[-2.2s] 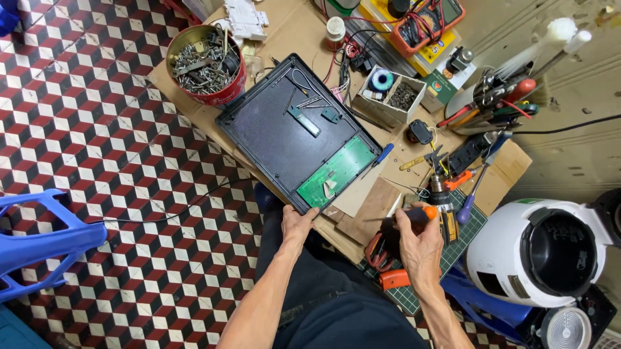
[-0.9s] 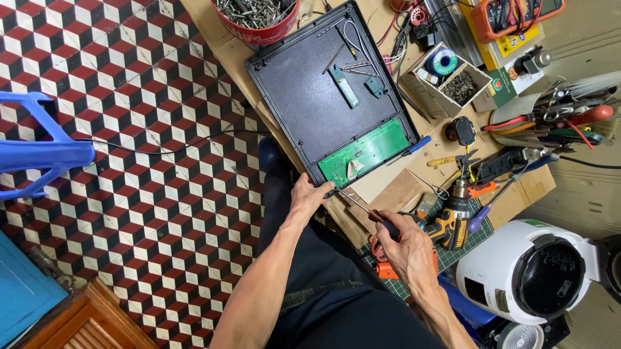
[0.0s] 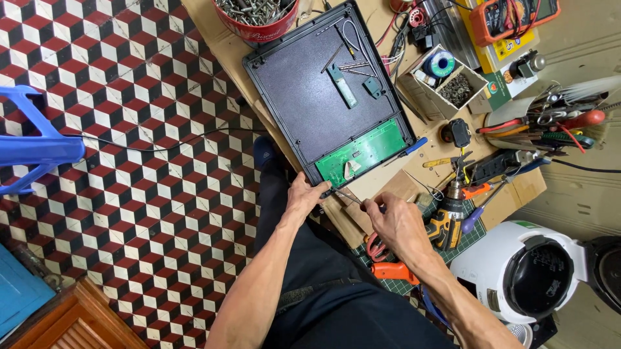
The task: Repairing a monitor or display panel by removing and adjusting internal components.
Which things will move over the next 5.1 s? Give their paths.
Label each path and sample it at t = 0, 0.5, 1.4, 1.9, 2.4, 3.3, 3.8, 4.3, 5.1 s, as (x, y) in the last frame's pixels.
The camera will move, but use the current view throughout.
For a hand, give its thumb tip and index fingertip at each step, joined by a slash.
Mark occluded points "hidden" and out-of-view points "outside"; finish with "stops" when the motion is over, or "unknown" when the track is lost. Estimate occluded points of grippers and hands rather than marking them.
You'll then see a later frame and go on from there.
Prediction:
screwdriver with dark blue and orange handle: (363, 204) (358, 202) (362, 196) (359, 199) (357, 200) (357, 199) (360, 199) (362, 199) (401, 229)
right hand: (370, 203)/(376, 206) (356, 215)/(359, 203) (359, 207)/(366, 197) (357, 209)/(366, 200) (361, 212)/(370, 196) (358, 208)/(370, 201) (360, 205)/(379, 210) (366, 202)/(383, 210) (429, 243)/(423, 252)

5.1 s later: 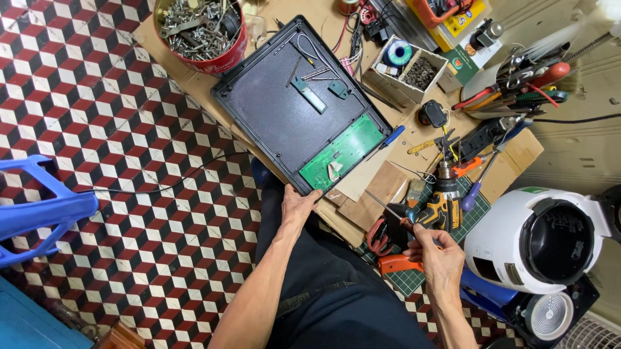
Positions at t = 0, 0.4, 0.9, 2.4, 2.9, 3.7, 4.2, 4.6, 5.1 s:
black panel with green circuit board: (303, 107) (308, 117) (328, 113) (328, 120) (326, 110) (318, 94) (323, 97) (324, 106) (323, 103)
screwdriver with dark blue and orange handle: (403, 220) (404, 201) (392, 177) (388, 172) stops
left hand: (320, 191)/(304, 187) (323, 188)/(315, 183) (334, 176)/(334, 179) (327, 171)/(332, 183) (332, 167)/(324, 168) (334, 148)/(317, 152) (297, 145)/(287, 156) (238, 90)/(234, 101) (235, 82)/(231, 85)
right hand: (419, 227)/(417, 237) (421, 216)/(416, 217) (406, 209)/(416, 193) (373, 176)/(358, 175) (365, 170)/(348, 169) (357, 170)/(346, 168) (335, 149)/(349, 170) (334, 156)/(349, 177) (361, 190)/(351, 193)

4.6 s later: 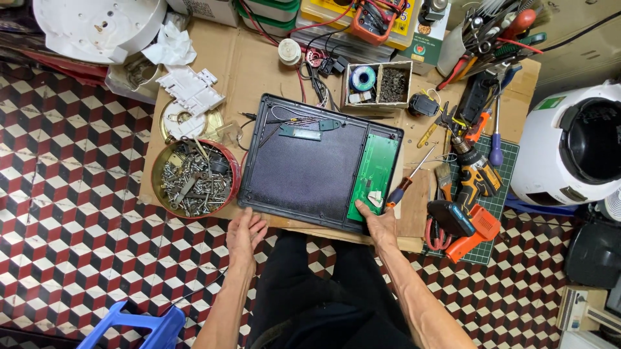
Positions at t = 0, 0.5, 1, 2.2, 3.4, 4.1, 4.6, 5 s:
black panel with green circuit board: (320, 163) (319, 165) (321, 165) (327, 173) (326, 178) (339, 182) (345, 183) (350, 176)
left hand: (250, 210)/(250, 213) (243, 204)/(239, 201) (243, 200)/(239, 192) (243, 214)/(246, 209) (234, 217)/(244, 219) (237, 209)/(234, 198) (228, 198)/(227, 189) (224, 183)/(225, 181)
right hand: (358, 203)/(380, 205) (399, 216)/(390, 218) (392, 225)/(382, 220) (390, 219)/(389, 215) (405, 216)/(403, 208) (434, 217)/(418, 203) (440, 221)/(424, 200) (450, 217)/(432, 194)

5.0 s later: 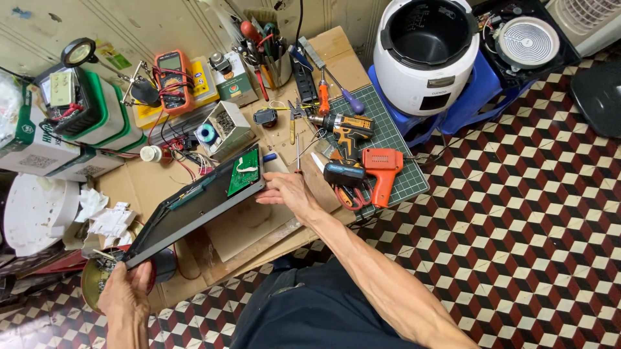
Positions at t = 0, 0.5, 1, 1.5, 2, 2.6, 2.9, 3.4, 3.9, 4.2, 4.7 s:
black panel with green circuit board: (197, 204) (200, 205) (198, 209) (196, 217) (187, 220) (183, 228) (199, 225) (225, 223) (213, 228) (206, 228) (208, 226)
screwdriver with dark blue and orange handle: (299, 165) (299, 165) (299, 165) (299, 165) (299, 165) (299, 165) (299, 165) (299, 165) (299, 165) (282, 189) (287, 193)
left hand: (119, 265)/(126, 263) (124, 267)/(128, 265) (130, 273)/(131, 270) (127, 281)/(131, 278) (118, 286)/(125, 281) (116, 293)/(122, 286) (155, 297)/(157, 296) (188, 288)/(185, 291) (197, 185)/(187, 177) (234, 182)/(226, 171) (238, 180)/(227, 174)
right hand: (275, 181)/(266, 175) (272, 184)/(266, 177) (254, 188)/(258, 187) (234, 201)/(248, 203) (231, 204)/(239, 206) (238, 220)/(256, 210) (248, 222)/(267, 212) (253, 227)/(273, 215) (266, 222)/(277, 223) (265, 196)/(279, 199) (268, 192)/(279, 192)

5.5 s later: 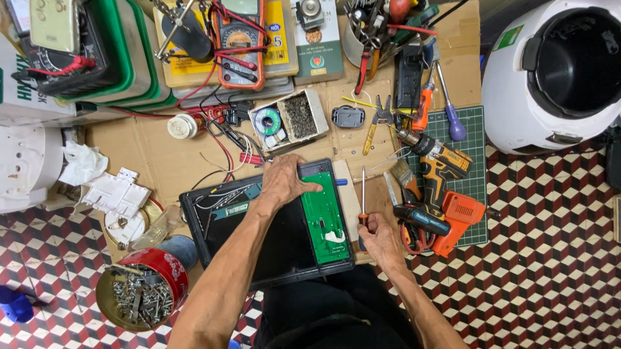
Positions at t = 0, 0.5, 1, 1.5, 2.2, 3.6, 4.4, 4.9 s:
screwdriver with dark blue and orange handle: (363, 213) (392, 243) (368, 247) (363, 243) (362, 240) (343, 228) (338, 228) (343, 222)
left hand: (320, 193)/(303, 165) (313, 191)/(292, 158) (308, 259)/(289, 234) (315, 260)/(299, 225) (315, 258)/(299, 224) (316, 257)/(297, 224) (313, 258)/(293, 224) (313, 259)/(292, 224)
right hand: (360, 227)/(367, 224) (392, 261)/(396, 251) (374, 264)/(384, 253) (370, 262)/(380, 253) (367, 257)/(379, 248) (336, 244)/(357, 230) (331, 243)/(339, 234) (337, 232)/(356, 225)

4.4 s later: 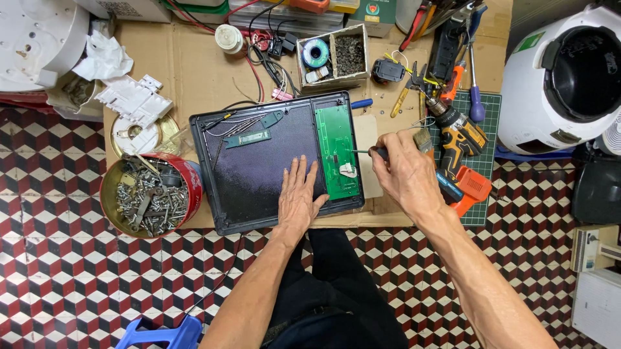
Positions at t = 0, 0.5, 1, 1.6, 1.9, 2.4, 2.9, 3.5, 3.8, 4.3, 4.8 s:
screwdriver with dark blue and orange handle: (374, 151) (373, 152) (376, 151) (375, 150) (379, 151) (386, 145) (422, 160) (416, 171) (417, 173) (426, 169) (426, 163)
blue marker pen: (361, 104) (361, 104) (361, 104) (361, 104) (361, 104) (361, 104) (361, 104) (361, 104) (361, 104) (361, 104) (356, 88)
left hand: (329, 199)/(315, 162) (328, 199)/(313, 161) (328, 199)/(313, 161) (348, 161)/(347, 146) (352, 156)/(350, 147) (351, 157)/(348, 151) (349, 155)/(344, 151) (348, 154)/(350, 147) (349, 156)/(345, 152) (352, 146)/(345, 137) (351, 110)/(344, 118)
right hand: (373, 155)/(382, 148) (375, 152)/(393, 149) (379, 147)/(400, 150) (377, 157)/(374, 138) (380, 154)/(385, 149) (391, 159)/(391, 134) (429, 173)/(431, 163) (417, 183)/(419, 171) (418, 180)/(420, 172) (426, 179)/(428, 170) (429, 175)/(431, 166)

